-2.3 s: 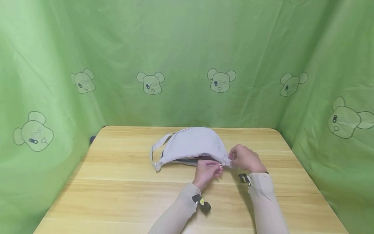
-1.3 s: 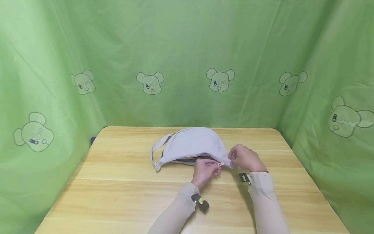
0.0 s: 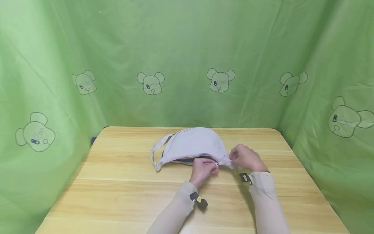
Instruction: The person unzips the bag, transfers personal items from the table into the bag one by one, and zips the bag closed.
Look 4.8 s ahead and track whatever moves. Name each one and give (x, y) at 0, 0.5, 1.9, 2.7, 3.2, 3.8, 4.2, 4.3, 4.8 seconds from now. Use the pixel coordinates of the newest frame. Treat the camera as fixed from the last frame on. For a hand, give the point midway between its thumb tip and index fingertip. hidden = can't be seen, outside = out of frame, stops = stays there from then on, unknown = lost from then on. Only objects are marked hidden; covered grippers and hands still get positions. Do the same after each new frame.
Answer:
left hand: (225, 163) (224, 163) (220, 163) (219, 163) (217, 163) (215, 162) stops

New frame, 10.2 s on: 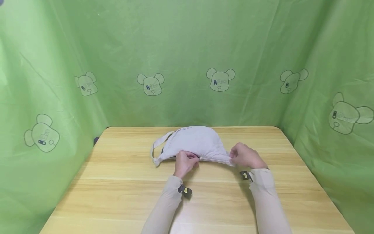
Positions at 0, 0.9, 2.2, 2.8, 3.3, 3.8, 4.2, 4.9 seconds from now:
left hand: (206, 159) (205, 159) (202, 159) (200, 158) (198, 158) (196, 157) stops

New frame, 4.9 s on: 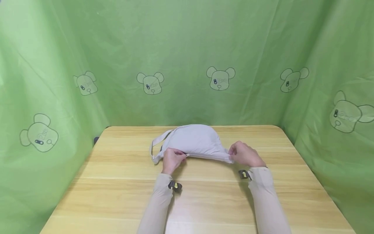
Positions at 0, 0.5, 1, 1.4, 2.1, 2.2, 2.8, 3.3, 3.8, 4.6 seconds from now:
left hand: (194, 156) (194, 156) (194, 156) (193, 156) (190, 155) (190, 155) (187, 155) (182, 155) stops

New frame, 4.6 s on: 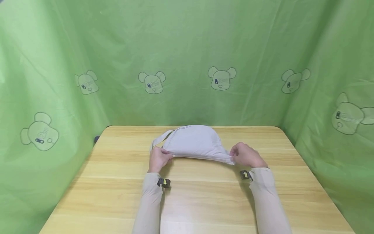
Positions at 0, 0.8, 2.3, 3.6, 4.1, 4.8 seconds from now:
left hand: (181, 155) (178, 155) (174, 156) (169, 158) (168, 162) unknown

